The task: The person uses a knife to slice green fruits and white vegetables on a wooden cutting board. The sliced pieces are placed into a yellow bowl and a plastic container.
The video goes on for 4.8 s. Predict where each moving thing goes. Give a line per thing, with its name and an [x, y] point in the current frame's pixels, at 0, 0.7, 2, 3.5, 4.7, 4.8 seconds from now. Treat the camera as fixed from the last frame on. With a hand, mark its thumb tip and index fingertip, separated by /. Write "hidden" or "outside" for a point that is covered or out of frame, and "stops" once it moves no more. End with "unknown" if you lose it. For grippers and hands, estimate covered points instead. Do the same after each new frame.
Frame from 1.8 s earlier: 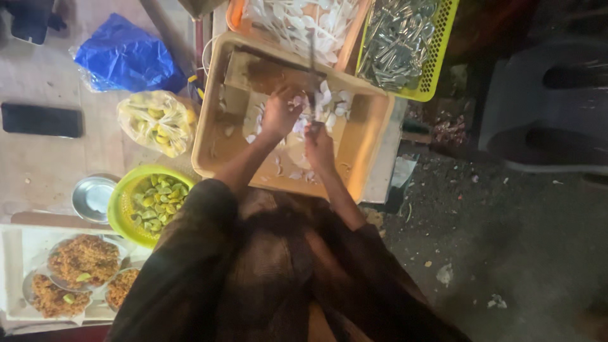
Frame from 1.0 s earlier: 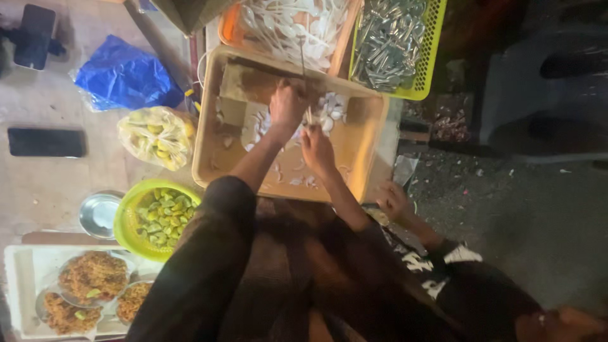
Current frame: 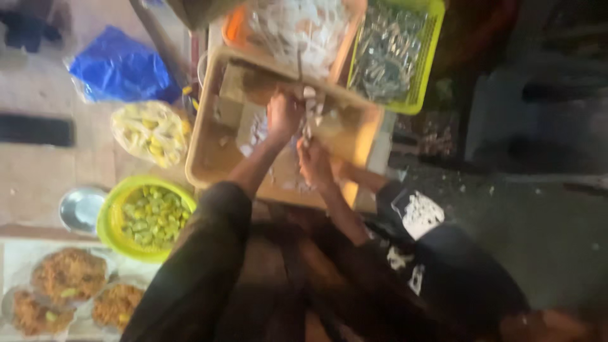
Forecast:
long kitchen knife: [303, 97] [301, 79] [328, 95] [303, 91] [291, 105] [294, 103]
small red onion chunk: [295, 105] [297, 97] [298, 128] hidden hidden hidden
peeled red onion half: hidden hidden hidden [284, 72] [295, 104] [295, 104]
left hand: [302, 102]/[298, 102] [301, 103]/[298, 102] [301, 128]/[301, 120] [278, 96]/[275, 80] [287, 98]/[281, 85] [287, 102]/[279, 87]
right hand: [298, 135]/[300, 142] [298, 133]/[302, 131] [319, 145]/[320, 143] [304, 133]/[306, 128] [292, 127]/[301, 127] [292, 128]/[300, 129]

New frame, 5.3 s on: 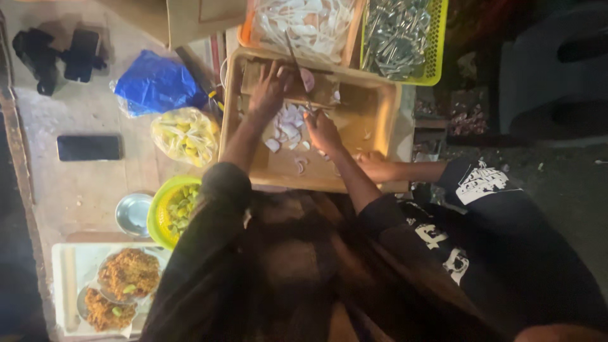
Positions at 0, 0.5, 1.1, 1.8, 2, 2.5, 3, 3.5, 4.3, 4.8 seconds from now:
long kitchen knife: [301, 78] [296, 81] [295, 71] [297, 75] [293, 62] [289, 68] [287, 55] [286, 55] [285, 56] [287, 62]
left hand: [285, 92]/[288, 75] [285, 93]/[298, 87] [289, 92]/[297, 87] [289, 93]/[300, 83] [290, 94]/[295, 88] [289, 92]/[301, 79] [290, 92]/[296, 86] [291, 92]/[292, 87] [285, 91]/[292, 86] [286, 88]/[293, 78]
right hand: [304, 116]/[312, 118] [305, 122]/[315, 120] [299, 111]/[306, 111] [296, 112]/[302, 110] [296, 111]/[302, 111] [294, 110]/[300, 110] [293, 107]/[298, 103] [291, 103]/[296, 102] [289, 103]/[292, 95] [294, 104]/[301, 101]

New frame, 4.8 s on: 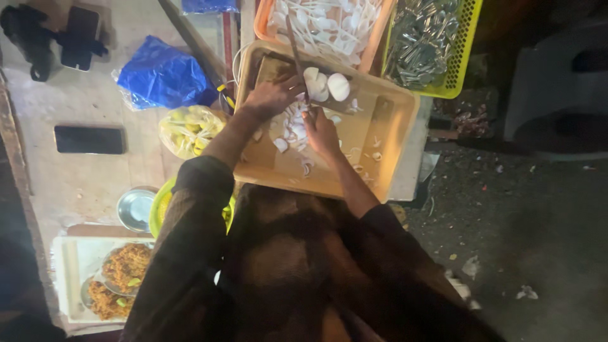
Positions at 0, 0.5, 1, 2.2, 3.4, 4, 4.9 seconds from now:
long kitchen knife: [299, 68] [306, 89] [305, 80] [302, 82] [294, 70] [294, 74] [371, 103]
pile of onion slices: [316, 85] [316, 85] [316, 85] [316, 85] [316, 85] [316, 85] [311, 103]
left hand: [295, 98]/[304, 88] [297, 94]/[307, 83] [296, 96]/[301, 92] [297, 94]/[300, 90] [294, 84]/[289, 80] [293, 83]/[288, 79] [305, 102]/[310, 82]
right hand: [303, 113]/[310, 109] [311, 128]/[319, 124] [304, 123]/[313, 123] [303, 119]/[313, 118] [300, 118]/[306, 117] [303, 123]/[306, 125] [359, 149]/[357, 149]

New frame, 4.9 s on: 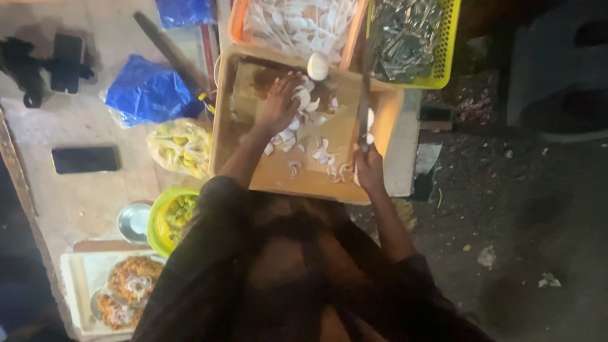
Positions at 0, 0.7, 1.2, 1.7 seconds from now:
long kitchen knife: [365, 97] [368, 96] [360, 100] [325, 103]
peeled red onion half: [318, 66] [333, 80] [324, 95] [327, 96]
pile of onion slices: [303, 100] [312, 138] stops
left hand: [299, 100]/[303, 80] [314, 92]/[323, 73] [306, 105]/[316, 88] [306, 101]/[322, 94]
right hand: [355, 144]/[353, 144] [356, 148]/[355, 146] [352, 147]/[352, 144] [324, 138]/[332, 136]

